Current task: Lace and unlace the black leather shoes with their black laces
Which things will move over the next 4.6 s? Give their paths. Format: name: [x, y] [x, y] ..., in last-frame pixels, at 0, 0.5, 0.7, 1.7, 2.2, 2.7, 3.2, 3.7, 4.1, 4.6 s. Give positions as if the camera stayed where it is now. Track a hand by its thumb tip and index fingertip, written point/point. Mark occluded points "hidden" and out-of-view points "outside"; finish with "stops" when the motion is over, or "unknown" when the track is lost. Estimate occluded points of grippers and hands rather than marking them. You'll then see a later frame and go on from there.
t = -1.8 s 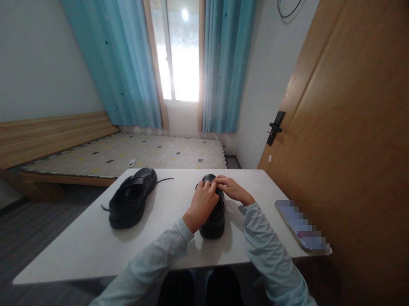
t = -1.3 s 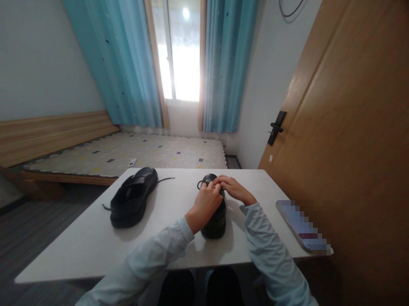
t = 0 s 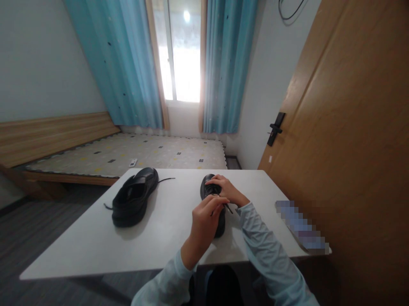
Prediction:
black shoelace: [221, 201] [216, 200] [215, 201] [210, 183] [208, 178] [211, 183] [209, 179] [210, 176] [212, 178] [212, 179]
left hand: [221, 202]/[228, 203] [218, 211]/[226, 213] [215, 212]/[224, 215] [222, 195]/[228, 195] [203, 168]/[201, 167] [201, 171]/[199, 171] [202, 170]/[201, 169] [210, 175]/[204, 170] [217, 186]/[213, 179] [215, 185]/[216, 184]
right hand: [210, 194]/[206, 185] [206, 199]/[204, 186] [206, 199]/[204, 186] [209, 196]/[206, 186] [215, 190]/[214, 188] [219, 177]/[216, 177] [211, 185]/[208, 188] [212, 180]/[213, 184] [214, 177]/[216, 179] [214, 177]/[214, 178]

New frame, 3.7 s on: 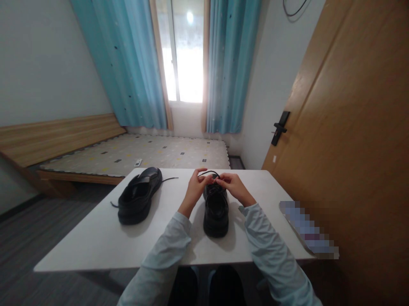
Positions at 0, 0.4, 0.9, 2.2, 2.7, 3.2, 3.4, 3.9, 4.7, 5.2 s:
black shoelace: [213, 176] [216, 178] [215, 179] [216, 181] [215, 188] [216, 190] [216, 191] [216, 191] [216, 188] [216, 191]
left hand: [213, 175]/[207, 170] [221, 186]/[216, 179] [218, 186]/[219, 184] [205, 171]/[204, 177] [202, 170]/[200, 177] [206, 173]/[201, 178] [206, 174]/[201, 179] [210, 179]/[204, 183] [214, 192]/[212, 191] [214, 190]/[213, 189]
right hand: [215, 181]/[216, 184] [217, 177]/[219, 179] [217, 177]/[217, 178] [228, 172]/[227, 179] [233, 171]/[234, 180] [228, 176]/[233, 185] [227, 178]/[233, 186] [225, 179]/[232, 187] [218, 190]/[220, 175] [219, 195]/[224, 195]

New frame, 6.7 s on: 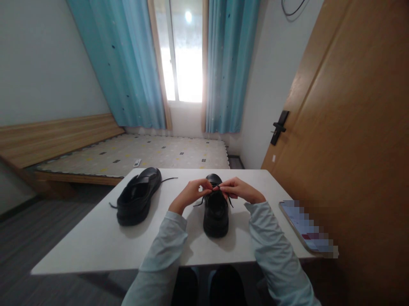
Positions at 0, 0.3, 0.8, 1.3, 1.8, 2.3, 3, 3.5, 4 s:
right hand: [220, 190]/[216, 194] [221, 189]/[215, 190] [220, 188]/[214, 188] [220, 186]/[215, 186] [221, 186]/[215, 185] [226, 178]/[227, 183] [221, 186]/[215, 190] [221, 185]/[214, 183] [216, 188]/[213, 187]

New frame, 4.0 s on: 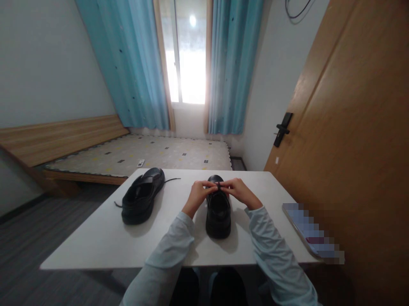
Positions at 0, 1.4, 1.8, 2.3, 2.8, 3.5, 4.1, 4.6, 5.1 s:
left hand: [218, 188]/[217, 187] [215, 189]/[214, 189] [212, 192]/[212, 193] [213, 192]/[211, 195] [210, 193]/[208, 196] [209, 194]/[207, 198] [210, 184]/[209, 190] [205, 185]/[206, 185] [206, 186]/[207, 186]
right hand: [219, 189]/[215, 188] [224, 190]/[225, 190] [226, 191]/[227, 192] [229, 193]/[230, 195] [229, 194]/[230, 196] [229, 196]/[231, 198] [228, 189]/[229, 189] [229, 178]/[228, 175] [210, 220]/[209, 206]

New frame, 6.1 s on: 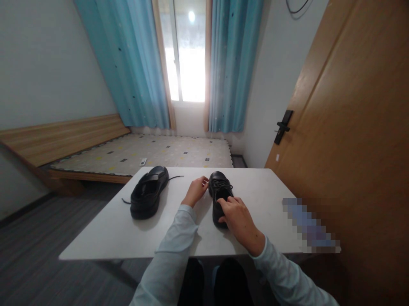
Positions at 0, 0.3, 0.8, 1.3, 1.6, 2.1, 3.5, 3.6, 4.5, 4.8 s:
black leather shoe: [221, 198] [227, 188] [248, 176] [255, 173] stops
black shoelace: [222, 184] [228, 177] [250, 166] [257, 163] [259, 163] stops
left hand: [208, 184]/[210, 182] [207, 184]/[209, 182] [207, 184]/[210, 183] [207, 185]/[210, 183] [207, 185]/[210, 183] [207, 185]/[209, 183] [203, 182]/[206, 180] [202, 181]/[205, 181] [149, 201]/[153, 190] [148, 199]/[153, 189]
right hand: [223, 215]/[219, 207] [233, 202]/[228, 193] [250, 185]/[248, 176] [258, 180]/[256, 171] [260, 180]/[259, 171] [261, 181]/[259, 171] [214, 201]/[211, 201] [213, 201]/[211, 201] [213, 200]/[209, 198] [213, 200]/[208, 199]

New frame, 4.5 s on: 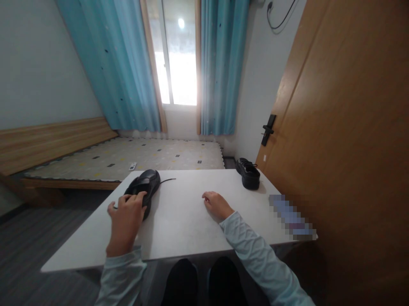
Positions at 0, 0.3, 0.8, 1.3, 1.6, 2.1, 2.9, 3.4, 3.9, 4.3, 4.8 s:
black leather shoe: [142, 190] [142, 191] [150, 188] [185, 186] [197, 192] [200, 195] [201, 197] [204, 200] stops
gray insole: hidden hidden hidden [138, 197] [138, 197] [138, 197] [138, 197] [138, 197] [146, 195] [147, 196] [151, 192]
left hand: [143, 205]/[146, 194] [142, 202]/[146, 193] [152, 195]/[159, 189] [184, 201]/[193, 197] [197, 208]/[207, 205] [205, 212]/[213, 211] [212, 211]/[215, 209] [187, 201]/[187, 192] [148, 207]/[143, 200] [143, 212]/[142, 205] [151, 206]/[152, 197]
right hand: [206, 200]/[202, 199] [206, 200]/[201, 199] [206, 199]/[201, 198] [207, 188]/[204, 184] [212, 179]/[213, 178] [211, 179]/[211, 178] [207, 184]/[208, 179] [210, 184]/[211, 179] [212, 184]/[213, 179] stops

